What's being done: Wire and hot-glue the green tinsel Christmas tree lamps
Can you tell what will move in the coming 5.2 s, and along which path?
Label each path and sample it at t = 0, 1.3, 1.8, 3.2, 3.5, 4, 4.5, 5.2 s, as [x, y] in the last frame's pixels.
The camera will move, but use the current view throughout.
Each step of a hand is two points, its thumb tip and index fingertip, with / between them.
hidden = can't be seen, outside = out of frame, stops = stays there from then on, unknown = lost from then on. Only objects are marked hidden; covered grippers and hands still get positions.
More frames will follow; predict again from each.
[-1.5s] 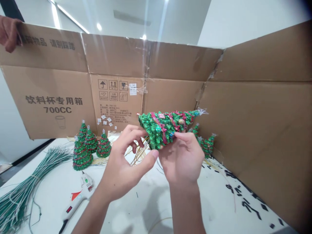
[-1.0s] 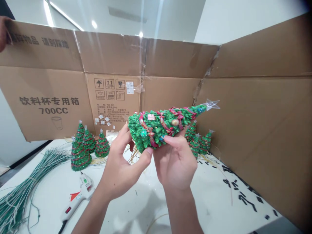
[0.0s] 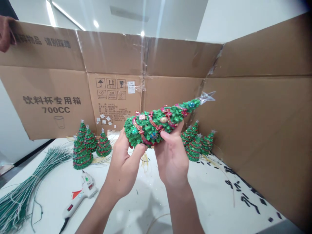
green tinsel Christmas tree lamp: [158, 124] [149, 125] [154, 127] [194, 124] [172, 137] [151, 152] [176, 139] [160, 137]
yellow and white LED wire: [158, 218] [158, 218] [158, 218] [137, 171] [145, 138] [147, 137] [149, 136] [143, 136]
left hand: [145, 138]/[149, 132] [129, 137]/[126, 141] [135, 134]/[135, 142] [123, 172]/[121, 176] [133, 138]/[132, 139] [135, 129]/[130, 122] [142, 142]/[141, 155] [135, 159]/[136, 162]
right hand: [161, 127]/[175, 102] [145, 128]/[152, 111] [153, 123]/[155, 113] [195, 115]/[196, 115] [176, 121]/[168, 117] [152, 137]/[140, 132] [188, 116]/[163, 120] [167, 117]/[153, 120]

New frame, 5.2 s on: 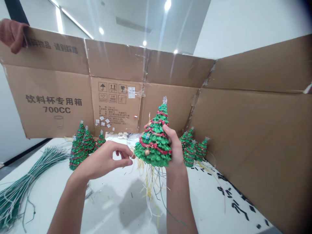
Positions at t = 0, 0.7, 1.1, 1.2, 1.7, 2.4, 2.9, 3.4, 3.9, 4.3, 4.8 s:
green tinsel Christmas tree lamp: [156, 140] [150, 137] [149, 138] [149, 137] [149, 137] [148, 137] [151, 136] [153, 135] [145, 138] [148, 137] [154, 134]
yellow and white LED wire: [141, 138] [79, 119] [80, 152] [91, 142] [116, 186] [109, 184] [105, 171] [106, 182] [96, 160] [92, 154] [92, 160]
left hand: [133, 160]/[133, 163] [137, 142]/[130, 143] [143, 145]/[138, 145] [143, 145]/[140, 147] [144, 149]/[143, 150] [144, 148]/[142, 149] [142, 150]/[143, 149] [144, 148]/[143, 149] [138, 139]/[138, 142] [135, 141]/[135, 143] [137, 143]/[138, 146]
right hand: [163, 122]/[151, 125] [150, 124]/[149, 124] [146, 125]/[148, 126] [146, 125]/[148, 127] [148, 124]/[149, 126] [147, 123]/[147, 125] [152, 123]/[151, 125] [152, 122]/[153, 124] [150, 123]/[147, 126] [154, 122]/[153, 122] [162, 122]/[162, 120]

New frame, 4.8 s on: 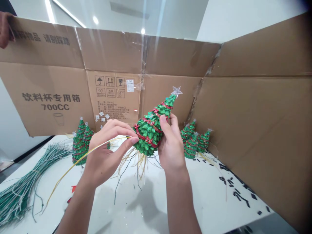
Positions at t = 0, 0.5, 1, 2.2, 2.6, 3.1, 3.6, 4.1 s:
green tinsel Christmas tree lamp: [154, 127] [160, 123] [158, 123] [159, 123] [159, 123] [155, 123] [153, 123] [157, 124]
yellow and white LED wire: [83, 157] [82, 168] [75, 158] [79, 172] [90, 177] [80, 174] [88, 178] [103, 186]
left hand: [135, 137]/[136, 139] [139, 141]/[139, 143] [134, 138]/[134, 141] [141, 140]/[140, 142] [143, 142]/[144, 144] [138, 140]/[139, 144] [139, 140]/[140, 143] [136, 146]/[139, 148]
right hand: [161, 113]/[161, 112] [165, 117]/[171, 109] [166, 116]/[167, 110] [170, 116]/[169, 109] [168, 116]/[169, 109] [163, 115]/[165, 110] [163, 114]/[160, 113] [169, 116]/[168, 110]

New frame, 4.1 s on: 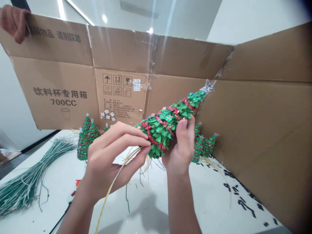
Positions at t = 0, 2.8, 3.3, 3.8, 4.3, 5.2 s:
green tinsel Christmas tree lamp: [167, 125] [151, 133] [159, 134] [158, 133] [156, 131] [158, 130]
yellow and white LED wire: [114, 182] [204, 147] [219, 143] [210, 137] [215, 134] [199, 138]
left hand: [146, 145]/[150, 147] [153, 137]/[158, 141] [155, 142]/[163, 144] [153, 143]/[158, 144] [154, 141]/[157, 144] [146, 140]/[148, 145]

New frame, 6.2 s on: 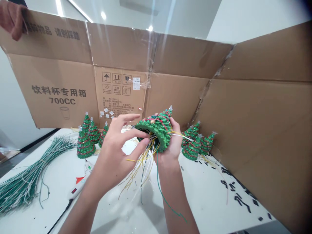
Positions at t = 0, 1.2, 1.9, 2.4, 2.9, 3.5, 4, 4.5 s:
yellow and white LED wire: [180, 135] [173, 136] [169, 136] [173, 134] [176, 134] [175, 134] [169, 133] [173, 141]
left hand: [146, 139]/[150, 139] [152, 140]/[156, 142] [143, 139]/[148, 143] [146, 140]/[150, 142] [149, 139]/[155, 141] [148, 141]/[152, 143] [144, 141]/[148, 144] [150, 141]/[154, 143]

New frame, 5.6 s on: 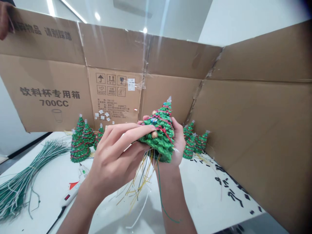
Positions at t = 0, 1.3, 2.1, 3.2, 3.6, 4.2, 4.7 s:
green tinsel Christmas tree lamp: [159, 132] [160, 132] [154, 134] [142, 136] [142, 135] [139, 134] [139, 136]
left hand: [142, 144]/[150, 147] [143, 143]/[152, 146] [144, 141]/[148, 142] [140, 135]/[144, 136] [141, 135]/[144, 140] [138, 134]/[139, 141] [138, 136]/[141, 141]
right hand: [171, 116]/[156, 114] [171, 116]/[156, 115] [164, 118]/[156, 119] [154, 116]/[144, 122] [152, 119]/[144, 122] [149, 122]/[144, 123] [150, 123]/[145, 126]

